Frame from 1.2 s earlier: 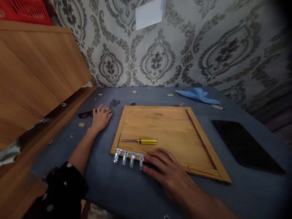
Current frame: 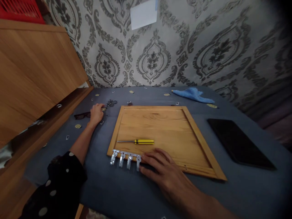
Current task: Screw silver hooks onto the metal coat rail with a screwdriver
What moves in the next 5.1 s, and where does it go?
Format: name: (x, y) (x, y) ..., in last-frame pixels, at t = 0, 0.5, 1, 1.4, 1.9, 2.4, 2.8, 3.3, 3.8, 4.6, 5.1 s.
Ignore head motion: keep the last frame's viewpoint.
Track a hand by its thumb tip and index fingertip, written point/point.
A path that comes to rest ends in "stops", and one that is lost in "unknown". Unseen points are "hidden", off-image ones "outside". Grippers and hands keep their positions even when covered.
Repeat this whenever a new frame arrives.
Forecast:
left hand: (106, 109)/(104, 105) (106, 108)/(104, 105) (107, 108)/(105, 105) (103, 107)/(102, 104) (107, 117)/(106, 112) (106, 117)/(105, 113) (106, 116)/(104, 112) (105, 117)/(104, 113) (105, 117)/(104, 113) (138, 156)/(135, 158) (140, 158)/(137, 160)
right hand: (150, 168)/(138, 170) (152, 169)/(137, 169) (151, 170)/(137, 169) (151, 169)/(138, 169) (151, 170)/(138, 169) (149, 170)/(138, 169) (150, 170)/(138, 169) (151, 169)/(138, 169) (149, 170)/(138, 169) (144, 171)/(139, 170) (143, 173)/(138, 169)

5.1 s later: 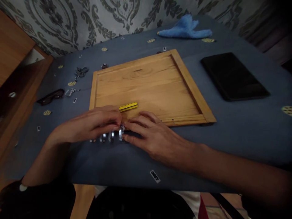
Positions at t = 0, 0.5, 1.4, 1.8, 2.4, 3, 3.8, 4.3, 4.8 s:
small silver screw: hidden hidden (123, 125) (123, 126) hidden hidden (114, 148) hidden hidden
left hand: (120, 127)/(119, 130) (122, 127)/(120, 129) (123, 125)/(120, 129) (121, 125)/(124, 127) (117, 127)/(118, 128) (110, 153)/(117, 136) (109, 153)/(112, 148) (102, 158)/(114, 157) (103, 134)/(106, 134)
right hand: (128, 140)/(124, 138) (128, 140)/(123, 137) (129, 139)/(123, 137) (129, 140)/(124, 137) (129, 139)/(124, 137) (135, 136)/(122, 137) (136, 136)/(123, 137) (135, 138)/(122, 138) (132, 138)/(122, 137)

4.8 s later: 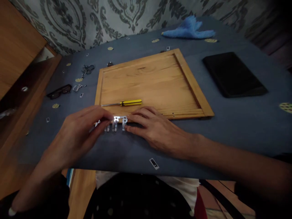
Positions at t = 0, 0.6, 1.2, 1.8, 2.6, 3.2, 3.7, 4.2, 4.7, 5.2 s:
left hand: (109, 121)/(111, 122) (125, 119)/(124, 120) (126, 118)/(124, 120) (127, 119)/(125, 121) (129, 118)/(124, 119) (131, 118)/(122, 120) (130, 118)/(123, 120) (130, 117)/(125, 118) (130, 133)/(127, 120) (129, 132)/(131, 122)

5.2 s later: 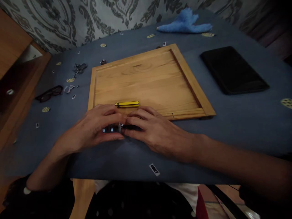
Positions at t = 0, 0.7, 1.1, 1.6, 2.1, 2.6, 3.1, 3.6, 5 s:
left hand: (125, 137)/(127, 125) (125, 137)/(127, 124) (125, 136)/(124, 127) (125, 137)/(122, 128) (125, 137)/(124, 128) (124, 137)/(122, 124) (124, 136)/(122, 125) (124, 137)/(123, 123) (90, 92)/(86, 83)

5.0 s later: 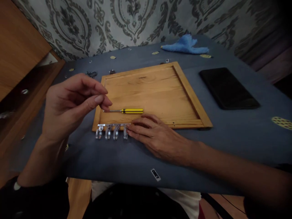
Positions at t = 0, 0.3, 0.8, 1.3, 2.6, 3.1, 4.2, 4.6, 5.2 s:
yellow and black screwdriver: (126, 111) (126, 111) (122, 102) (112, 105) (116, 112) (115, 112) (118, 117) (115, 114) (114, 114)
left hand: (107, 98)/(105, 92) (127, 107)/(127, 105) (123, 105)/(122, 102) (123, 109)/(115, 82) (123, 118)/(119, 87) (126, 121)/(120, 87) (128, 125)/(128, 98) (121, 117)/(121, 92) (121, 115)/(125, 91)

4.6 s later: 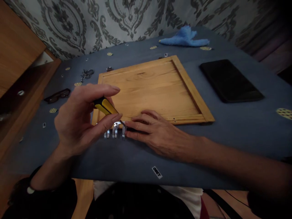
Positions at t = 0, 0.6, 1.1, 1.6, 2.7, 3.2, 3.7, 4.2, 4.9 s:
yellow and black screwdriver: (111, 111) (110, 111) (109, 107) (105, 109) (109, 107) (107, 105) (110, 107) stops
left hand: (119, 115)/(116, 86) (119, 113)/(121, 85) (117, 108)/(114, 77) (119, 112)/(115, 81) (120, 113)/(113, 75) unknown

